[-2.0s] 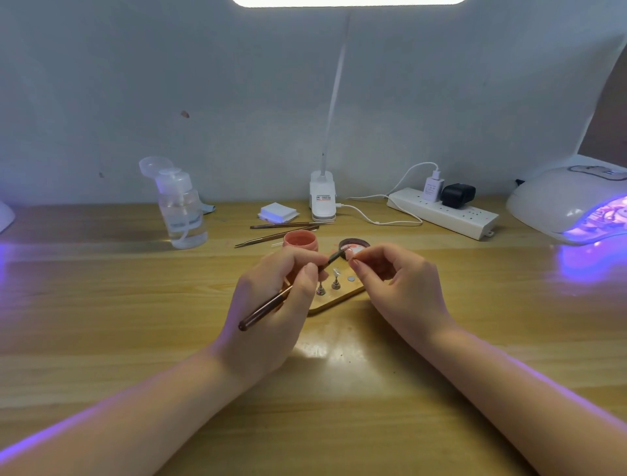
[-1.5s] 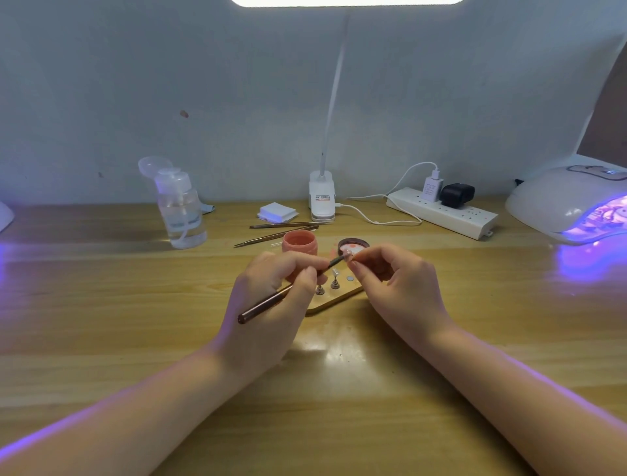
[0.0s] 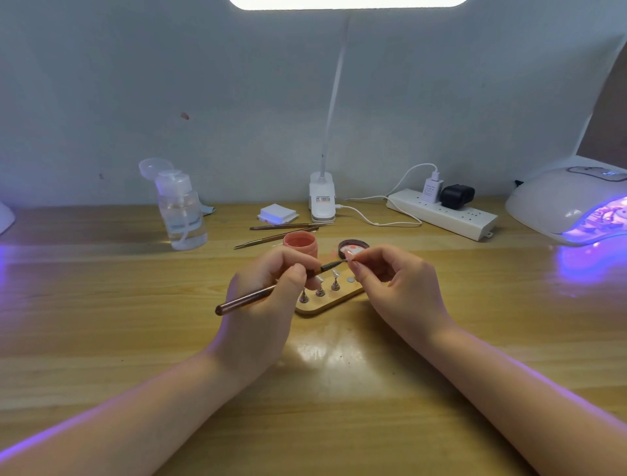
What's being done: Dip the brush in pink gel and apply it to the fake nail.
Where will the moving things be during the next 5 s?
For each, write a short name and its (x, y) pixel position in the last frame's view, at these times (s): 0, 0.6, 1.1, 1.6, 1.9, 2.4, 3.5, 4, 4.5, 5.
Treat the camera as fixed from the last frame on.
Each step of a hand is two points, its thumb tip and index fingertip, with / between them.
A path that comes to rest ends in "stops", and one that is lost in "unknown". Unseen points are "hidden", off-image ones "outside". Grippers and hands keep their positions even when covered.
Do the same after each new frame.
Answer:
rose-gold nail brush: (280, 287) (288, 285) (285, 283) (297, 291) (294, 287) (282, 287) (281, 280) (284, 281) (282, 281) (289, 284)
fake nail on metal holder: (350, 259) (350, 259) (351, 258) (351, 259) (350, 258) (352, 258) (347, 263) (348, 273) (354, 272) hidden
left hand: (297, 266)/(320, 265) (307, 268)/(328, 264) (302, 262)/(324, 258) (320, 269)/(338, 264) (315, 265)/(333, 263) (303, 264)/(323, 265) (297, 256)/(317, 254) (300, 258)/(318, 253) (301, 257)/(316, 254) (307, 259)/(319, 258)
right hand: (352, 264)/(350, 258) (352, 265)/(350, 257) (353, 263)/(351, 258) (352, 264)/(350, 257) (353, 264)/(351, 258) (354, 263)/(350, 257) (347, 269)/(347, 268) (350, 271)/(349, 271) (343, 276)/(352, 281) (335, 278)/(334, 275)

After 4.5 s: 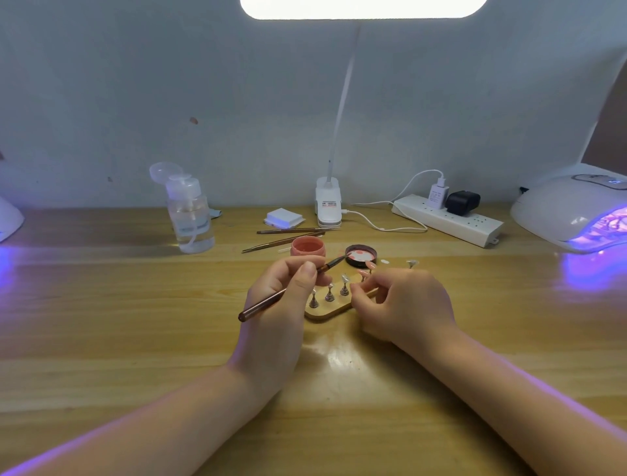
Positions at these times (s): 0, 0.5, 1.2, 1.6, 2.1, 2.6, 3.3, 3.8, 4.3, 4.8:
rose-gold nail brush: (293, 287) (300, 289) (287, 199) (295, 217) (249, 213) (234, 231) (292, 288) (288, 298) (298, 294) (284, 297)
fake nail on metal holder: (345, 287) (347, 284) (356, 280) (352, 283) (347, 283) (352, 278) (357, 268) stops
left hand: (311, 262)/(326, 260) (318, 265)/(329, 264) (296, 203)/(298, 218) (301, 228)/(301, 231) (261, 218)/(272, 224) (246, 233)/(259, 237) (311, 272)/(327, 266) (310, 277)/(329, 279) (323, 277)/(334, 271) (312, 274)/(327, 278)
right hand: (351, 281)/(359, 286) (343, 283)/(342, 280) (353, 283)/(354, 284) (350, 287)/(351, 289) (346, 288)/(345, 287) (352, 285)/(349, 285) (357, 276)/(355, 274) stops

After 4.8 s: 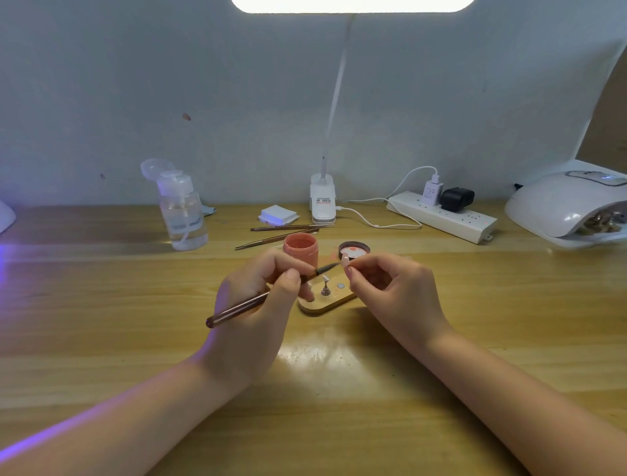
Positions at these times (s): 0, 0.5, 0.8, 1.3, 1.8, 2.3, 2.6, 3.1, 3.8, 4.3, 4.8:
rose-gold nail brush: (273, 293) (285, 294) (286, 292) (275, 298) (277, 284) (272, 289) (274, 288) (273, 292) (281, 286) (278, 295) (286, 287)

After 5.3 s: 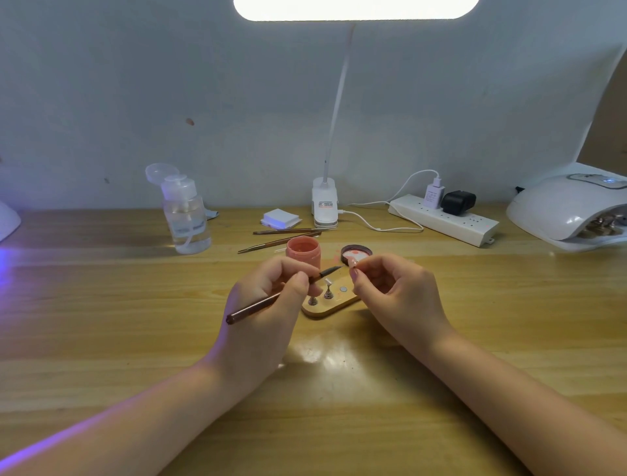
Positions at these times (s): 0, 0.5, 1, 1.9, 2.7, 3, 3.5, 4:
left hand: (303, 276)/(321, 273) (308, 277)/(326, 272) (310, 273)/(325, 267) (308, 278)/(326, 273) (306, 282)/(323, 278) (295, 278)/(312, 276) (293, 270)/(308, 262) (312, 272)/(324, 270)
right hand: (353, 273)/(351, 269) (352, 274)/(348, 273) (353, 274)/(349, 273) (353, 272)/(351, 268) (352, 274)/(349, 272) (356, 271)/(353, 266) (342, 277)/(344, 283) (351, 268)/(350, 262)

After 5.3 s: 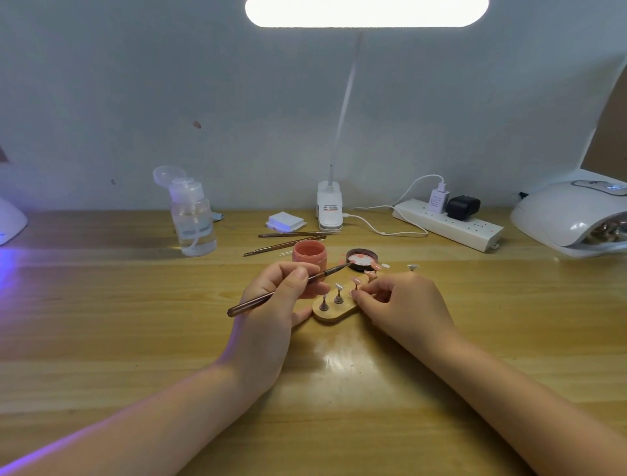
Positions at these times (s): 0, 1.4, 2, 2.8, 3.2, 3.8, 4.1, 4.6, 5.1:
rose-gold nail brush: (289, 288) (293, 217) (275, 214) (228, 232) (276, 290) (284, 303) (281, 309) (295, 302) (280, 304)
fake nail on metal holder: (339, 295) (347, 293) (347, 289) (352, 283) (354, 275) stops
left hand: (303, 271)/(319, 273) (301, 219)/(303, 232) (278, 215)/(290, 224) (239, 231)/(256, 231) (290, 268)/(314, 269) (302, 278)/(328, 281) (302, 284)/(328, 284) (316, 283)/(334, 276) (304, 280)/(325, 282)
right hand: (353, 287)/(356, 289) (347, 298)/(347, 295) (345, 297)/(347, 295) (350, 290)/(352, 291) (354, 283)/(354, 283) stops

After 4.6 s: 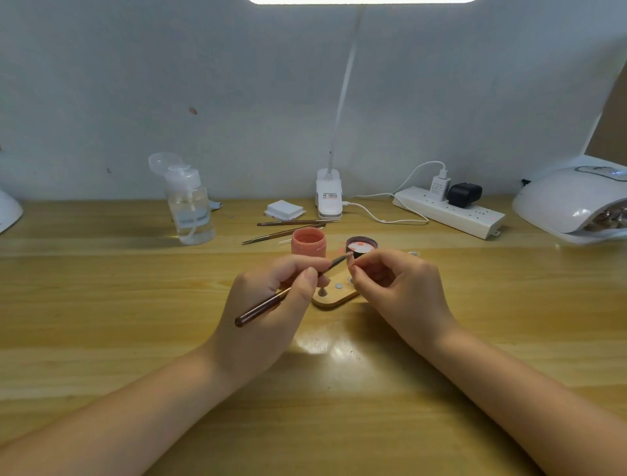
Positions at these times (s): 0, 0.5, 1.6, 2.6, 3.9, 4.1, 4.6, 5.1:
rose-gold nail brush: (294, 289) (279, 291) (294, 208) (224, 218) (284, 287) (284, 295) (287, 286) (283, 283)
left hand: (315, 269)/(333, 262) (302, 266)/(325, 269) (299, 217)/(301, 224) (235, 215)/(248, 220) (305, 261)/(321, 265) (306, 270)/(325, 277) (308, 265)/(324, 265) (301, 262)/(320, 263)

